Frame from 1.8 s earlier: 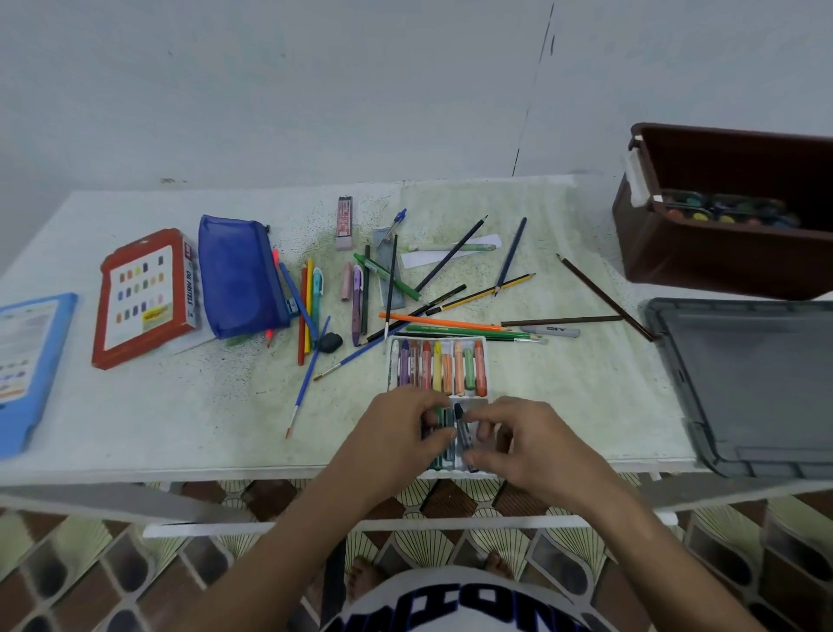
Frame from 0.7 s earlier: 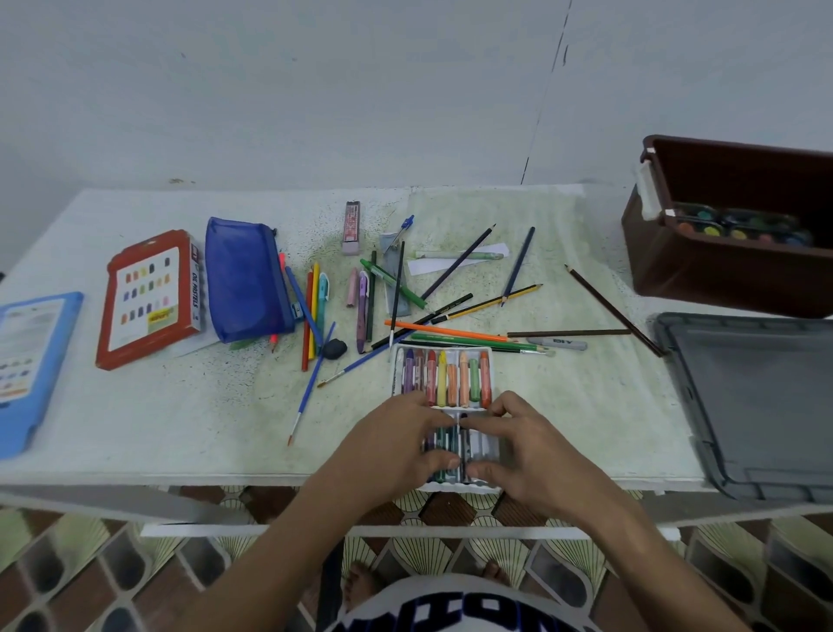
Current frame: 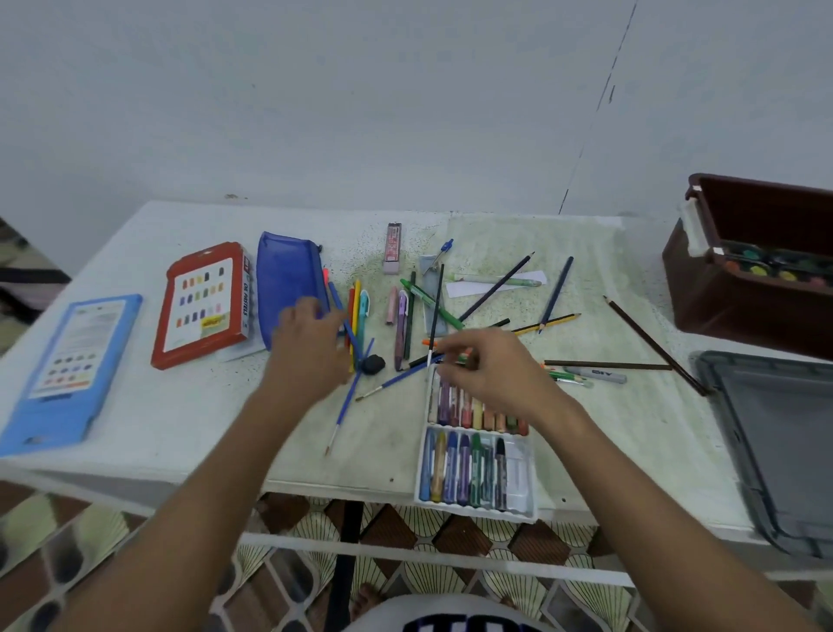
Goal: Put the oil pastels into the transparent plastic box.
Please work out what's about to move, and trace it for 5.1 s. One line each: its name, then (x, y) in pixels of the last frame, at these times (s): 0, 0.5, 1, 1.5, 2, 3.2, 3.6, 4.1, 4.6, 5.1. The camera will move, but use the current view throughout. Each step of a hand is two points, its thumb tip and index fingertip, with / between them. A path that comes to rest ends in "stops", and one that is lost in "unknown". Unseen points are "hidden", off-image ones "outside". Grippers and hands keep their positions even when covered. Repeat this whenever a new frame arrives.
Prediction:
pink oil pastel: (392, 306) (391, 306) (382, 306) (382, 305) (423, 300) (564, 439) (654, 455) (674, 440) (566, 432) (532, 471)
gray oil pastel: (601, 375) (601, 375) (601, 375) (601, 375) (601, 375) (601, 375) (599, 375) (606, 368) (492, 409) (504, 479)
blue mesh pencil case: (290, 283) (260, 262) (242, 265) (261, 272) stops
left hand: (347, 346)/(345, 308) (253, 283)/(254, 267) (261, 319)/(252, 286) (330, 330)/(322, 317) (365, 341)/(362, 317) (441, 368)/(443, 343) (593, 376)/(592, 370) (611, 371)/(606, 367) (506, 413)/(517, 399) (499, 488)/(519, 470)
right hand: (439, 365)/(432, 350) (387, 311)/(404, 322) (388, 321)/(396, 327) (389, 320)/(395, 312) (445, 286)/(439, 285) (554, 429)/(562, 400) (646, 443)/(652, 422) (685, 434)/(678, 428) (571, 447)/(584, 447) (525, 487)/(535, 489)

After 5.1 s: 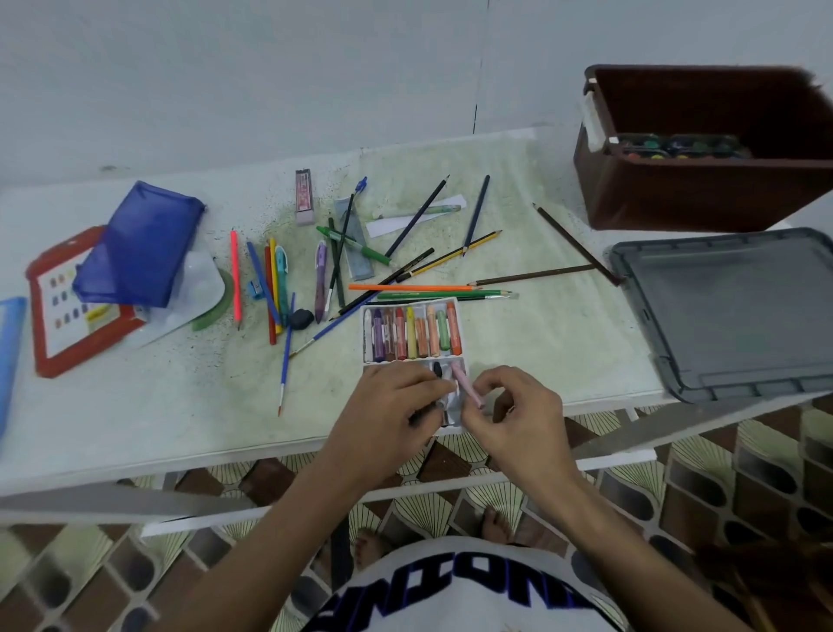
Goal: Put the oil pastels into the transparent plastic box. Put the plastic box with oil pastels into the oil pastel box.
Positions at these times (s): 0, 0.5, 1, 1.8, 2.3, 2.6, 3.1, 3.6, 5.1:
plastic tray of oil pastels: (414, 362) (414, 362) (414, 362) (403, 341) (400, 319) (396, 317) (391, 313) (393, 316) (408, 311)
pink oil pastel: (466, 384) (465, 388) (465, 392) (444, 273) stops
gray oil pastel: (442, 397) (454, 399) (436, 235) stops
red and white oil pastel box: (75, 304) (75, 304) (75, 304) (75, 304) (75, 304) (75, 304) (71, 289) (112, 288) (520, 201)
left hand: (439, 407)/(454, 386) (452, 389)/(450, 367) (463, 404)/(455, 360) (371, 350)/(351, 319) (333, 333)/(337, 316) (144, 305)/(129, 292) (153, 304)/(61, 316) (167, 311)/(67, 311) (413, 362)/(432, 250)
right hand: (461, 400)/(470, 399) (471, 389)/(461, 377) (462, 398)/(452, 364) (462, 337)/(449, 314) (384, 368)/(411, 274) (390, 359)/(396, 269) (370, 352)/(401, 263) (372, 352)/(399, 270) (542, 240)/(520, 175)

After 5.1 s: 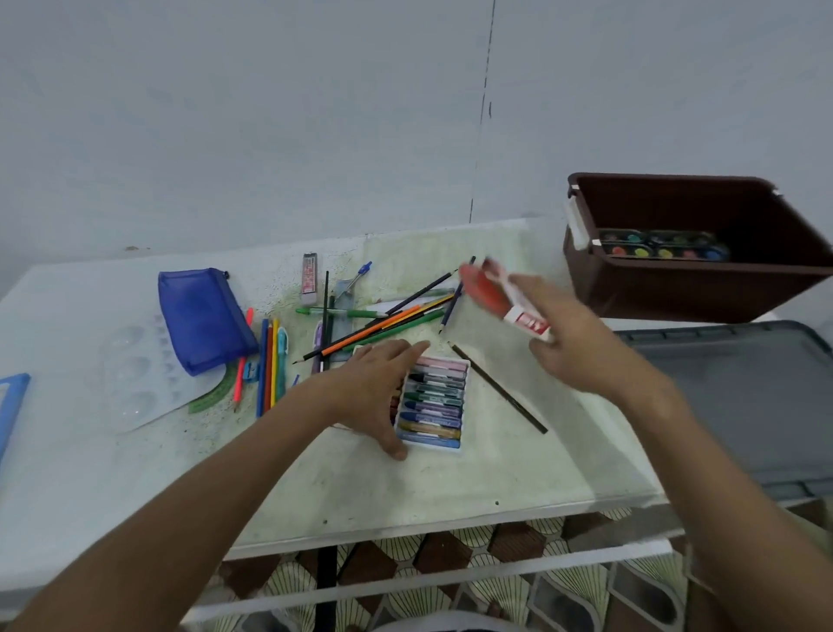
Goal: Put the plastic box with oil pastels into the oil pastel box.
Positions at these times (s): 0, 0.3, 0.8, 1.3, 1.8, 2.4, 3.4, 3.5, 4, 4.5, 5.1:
plastic tray of oil pastels: (404, 397) (405, 395) (385, 363) (402, 382) (415, 404) (423, 403) (432, 400) (432, 396) hidden hidden hidden
red and white oil pastel box: (510, 300) (530, 361) (525, 360) (525, 383) (519, 396) (516, 396) (500, 397) (506, 395) (495, 387) (468, 306) (473, 185)
left hand: (408, 453)/(428, 338) (412, 443)/(430, 339) (394, 410)/(407, 303) (413, 427)/(420, 326) (430, 455)/(429, 352) (449, 449)/(447, 337) (452, 453)/(441, 332) (456, 450)/(435, 331) (447, 406)/(462, 393) (438, 317)/(437, 304) (420, 204)/(419, 178)
right hand: (533, 335)/(511, 275) (503, 411)/(504, 322) (503, 407)/(499, 306) (506, 438)/(485, 331) (492, 452)/(473, 348) (488, 454)/(472, 353) (502, 449)/(497, 344) (508, 448)/(505, 341) (502, 443)/(507, 344) (451, 364)/(510, 284) (532, 256)/(538, 230)

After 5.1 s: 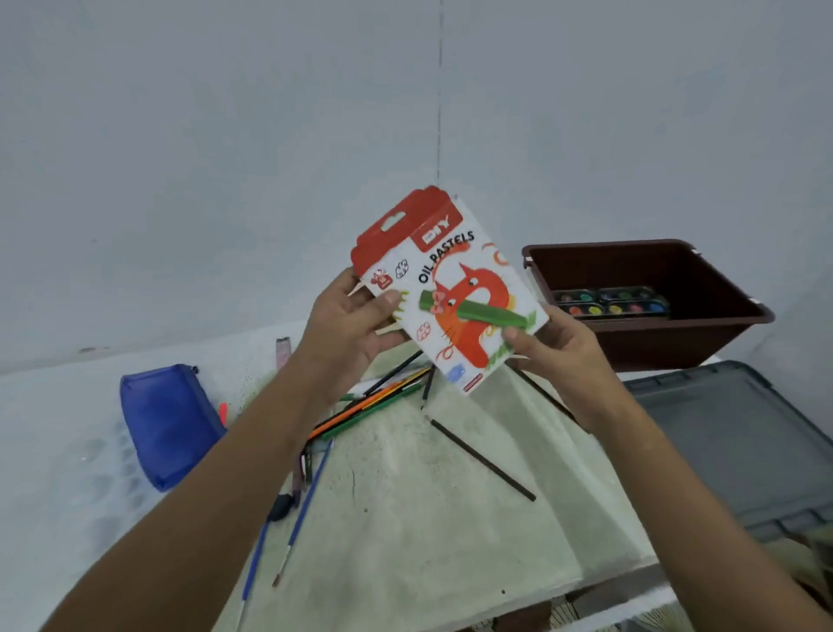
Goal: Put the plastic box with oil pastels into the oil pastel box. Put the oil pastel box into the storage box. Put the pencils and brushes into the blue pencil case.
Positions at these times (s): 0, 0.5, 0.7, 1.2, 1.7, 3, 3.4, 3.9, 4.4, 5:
blue mesh pencil case: (171, 422) (171, 422) (171, 422) (171, 422) (171, 422) (171, 422) (169, 423) (176, 388) (337, 347) (445, 387)
red and white oil pastel box: (448, 289) (663, 231) (668, 243) (633, 294) (628, 299) (603, 303) stops
left hand: (397, 300)/(393, 275) (599, 239)/(571, 182) (627, 274)/(598, 214) (591, 332)/(571, 292) (592, 332)/(556, 298) (264, 377)/(250, 359) (138, 441)/(104, 439) (145, 414)/(134, 392) (320, 388)/(307, 370) (427, 362)/(435, 373)
right hand: (505, 338)/(506, 310) (717, 229)/(728, 198) (696, 238)/(702, 227) (665, 328)/(648, 278) (655, 328)/(643, 290) (305, 372)/(296, 344) (181, 446)/(207, 425) (190, 403)/(196, 383) (354, 348)/(342, 329) (452, 381)/(442, 338)

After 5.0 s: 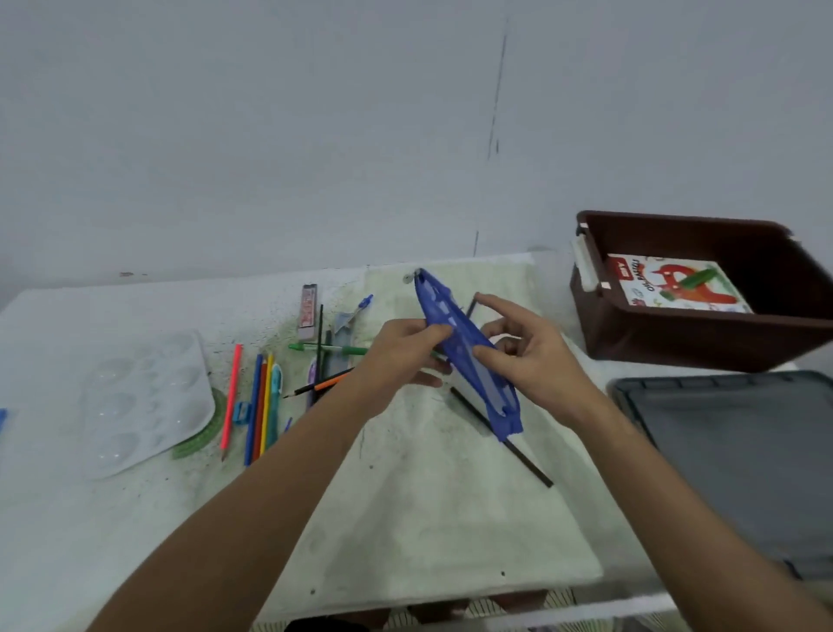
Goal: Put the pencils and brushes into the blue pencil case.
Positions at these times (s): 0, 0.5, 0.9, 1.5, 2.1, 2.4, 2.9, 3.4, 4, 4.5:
blue mesh pencil case: (469, 354) (509, 368) (500, 342) (497, 333) (496, 341) (497, 358) (498, 372) (511, 374) (509, 372) (524, 370)
white packet with green tool: (411, 338) (411, 338) (411, 338) (419, 335) (413, 316) (430, 316) (484, 342) (509, 375) stops
green pen: (331, 348) (331, 348) (331, 348) (331, 348) (331, 348) (331, 348) (331, 348) (331, 348) (330, 352) (417, 338)
left hand: (452, 325)/(459, 338) (444, 366)/(431, 392) (375, 335)/(379, 319) (408, 362)/(388, 345) (389, 329)/(385, 318) (407, 336)/(400, 323) (468, 339)/(459, 348) (494, 363)/(481, 386) (346, 354)/(338, 343) (403, 349)/(395, 354)
right hand: (477, 349)/(472, 300) (566, 344)/(556, 320) (532, 321)/(522, 305) (515, 320)/(511, 303) (516, 327)/(506, 308) (518, 349)/(509, 325) (516, 363)/(508, 341) (540, 360)/(533, 336) (539, 365)/(534, 325) (536, 364)/(537, 328)

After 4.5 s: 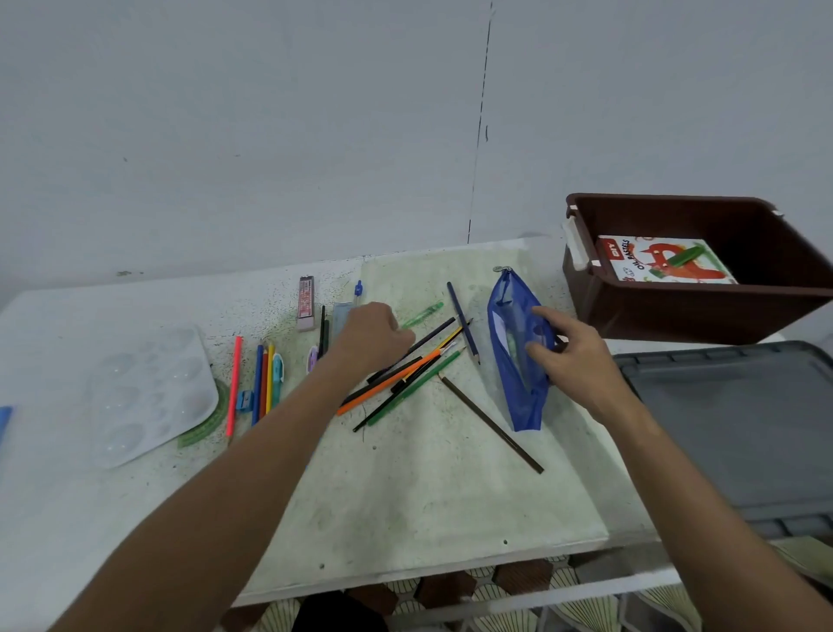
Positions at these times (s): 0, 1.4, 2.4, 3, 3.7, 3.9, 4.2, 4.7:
blue mesh pencil case: (519, 348) (508, 345) (493, 347) (476, 343) (482, 344) (482, 345) (482, 345) (488, 346)
green pen: (414, 321) (412, 336) (491, 335) (469, 323) (469, 323) (469, 323) (469, 323) hidden
yellow and black pencil: (436, 348) (406, 348) (497, 346) (475, 342) hidden hidden hidden hidden
ruler in red and white sleeve: (340, 328) (340, 328) (340, 328) (339, 345) (339, 343) (348, 327) (368, 284) (481, 299)
left hand: (401, 333)/(393, 339) (398, 348)/(388, 344) (475, 322)/(480, 322) (361, 316)/(345, 323) (347, 311)/(350, 299) (348, 292)/(343, 271) (352, 243)/(347, 232) (458, 267)/(444, 251)
right hand: (530, 342)/(530, 308) (522, 340)/(519, 295) (502, 350)/(504, 298) (493, 344)/(497, 293) (491, 345)/(491, 297) (491, 341)/(490, 297) (492, 340)/(493, 297) (504, 333)/(509, 296)

